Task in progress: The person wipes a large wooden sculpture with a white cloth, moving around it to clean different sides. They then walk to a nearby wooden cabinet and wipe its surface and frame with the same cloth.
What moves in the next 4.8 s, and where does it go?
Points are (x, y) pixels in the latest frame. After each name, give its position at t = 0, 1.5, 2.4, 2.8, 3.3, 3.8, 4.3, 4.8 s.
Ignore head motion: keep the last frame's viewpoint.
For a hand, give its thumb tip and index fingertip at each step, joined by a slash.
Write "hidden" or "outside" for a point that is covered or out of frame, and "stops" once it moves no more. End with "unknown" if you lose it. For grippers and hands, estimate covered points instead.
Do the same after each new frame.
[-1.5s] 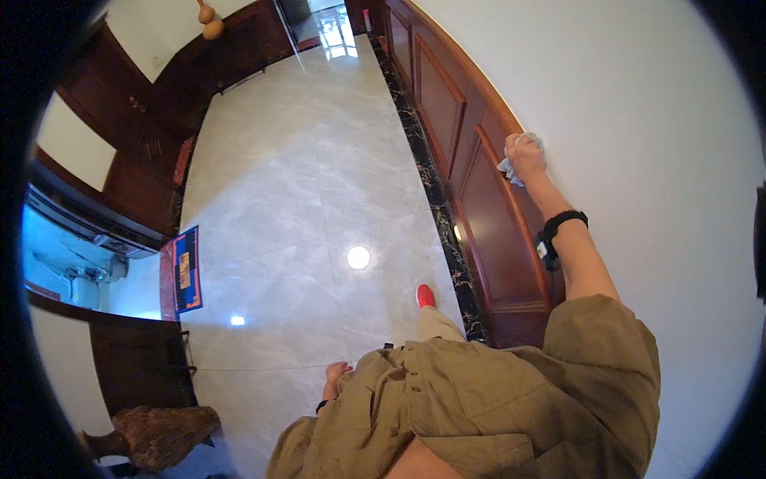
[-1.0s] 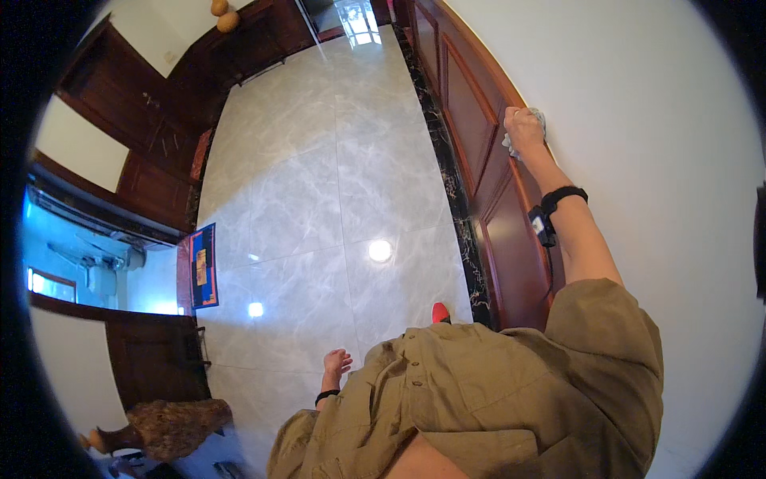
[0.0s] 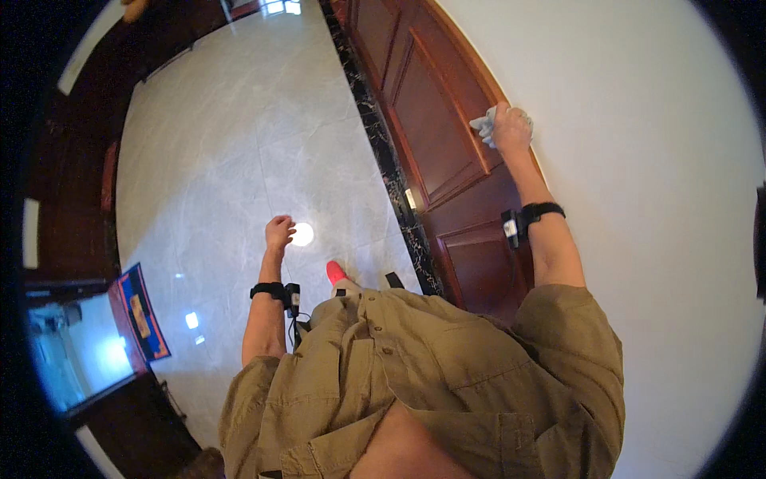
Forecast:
white cloth: (491, 126) (536, 161) (516, 378) (508, 307) (504, 258) (487, 206) (466, 135) (469, 158)
left hand: (288, 217)/(290, 217) (490, 77)/(480, 62) (485, 69)/(472, 54) (486, 70)/(473, 55) (497, 74)/(478, 51) (482, 91)/(479, 51) (509, 131)/(492, 76) (506, 116)/(487, 66)
right hand: (503, 115)/(507, 111) (517, 162)/(529, 151) (522, 371)/(521, 391) (504, 296)/(509, 316) (489, 265)/(515, 266) (479, 217)/(487, 198) (445, 130)/(454, 114) (465, 168)/(467, 155)

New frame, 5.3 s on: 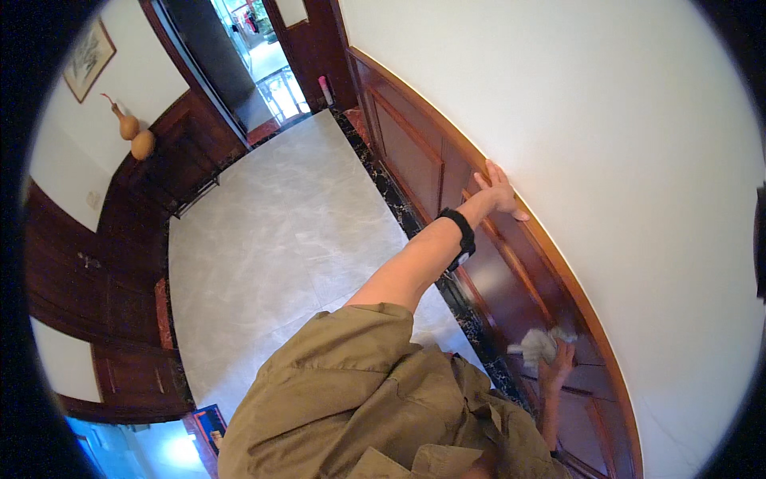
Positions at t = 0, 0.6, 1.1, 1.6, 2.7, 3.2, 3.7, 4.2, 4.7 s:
white cloth: (541, 346) (547, 260) (504, 185) (459, 147) (422, 124) (426, 128) (449, 117) (453, 142) (499, 272)
left hand: (526, 226)/(496, 165) (521, 217)/(486, 164) (502, 184)/(490, 169) (405, 165)/(404, 166) (386, 217)/(380, 220) (410, 236)/(401, 241) (420, 194)/(410, 199) (433, 161)/(430, 160) (469, 154)/(465, 140)
right hand: (545, 358)/(556, 339) (545, 281)/(544, 262) (500, 211)/(492, 188) (470, 166)/(455, 143) (427, 140)/(417, 122) (432, 144)/(422, 125) (450, 135)/(444, 116) (458, 153)/(451, 141) (496, 286)/(500, 274)

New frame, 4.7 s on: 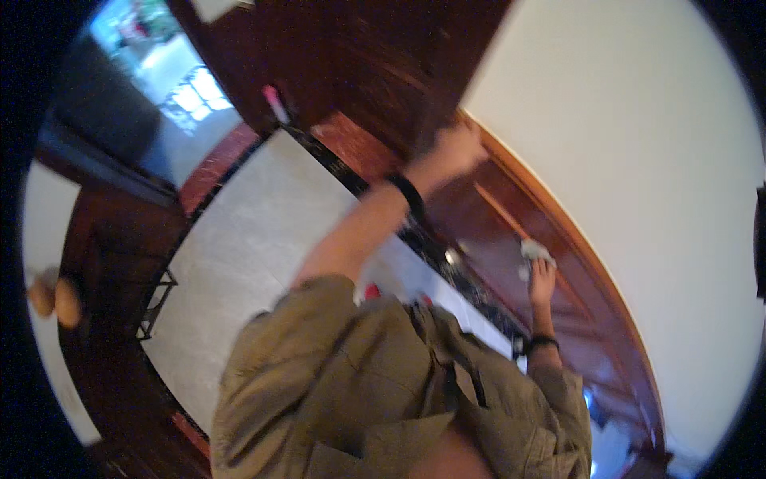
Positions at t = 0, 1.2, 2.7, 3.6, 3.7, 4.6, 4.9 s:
white cloth: (534, 255) (474, 217) (504, 239) (445, 177) (445, 177) (386, 100) (388, 72)
left hand: (485, 152)/(469, 133) (456, 142)/(446, 111) (454, 135)/(437, 112) (457, 135)/(444, 112) (450, 136)/(439, 114) (384, 83)/(378, 84) outside
right hand: (536, 270)/(536, 257) (483, 229)/(482, 216) (515, 236)/(510, 228) (452, 179)/(446, 168) (449, 175)/(443, 165) (486, 149)/(494, 149) (516, 177)/(522, 176)

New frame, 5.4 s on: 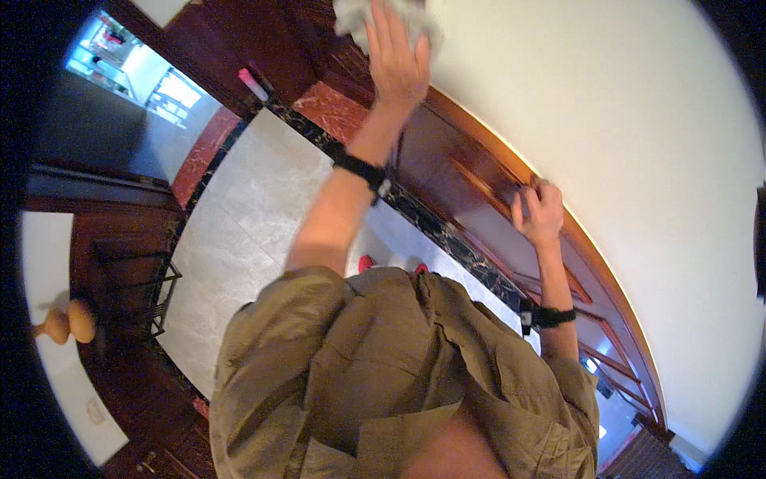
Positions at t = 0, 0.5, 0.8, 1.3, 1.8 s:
white cloth: (385, 24) (407, 106) (396, 52) (392, 7) (406, 82)
left hand: (426, 37)/(392, 9) (390, 89)/(410, 90) (416, 29)/(386, 43) (433, 9)/outside (421, 76)/(396, 67)

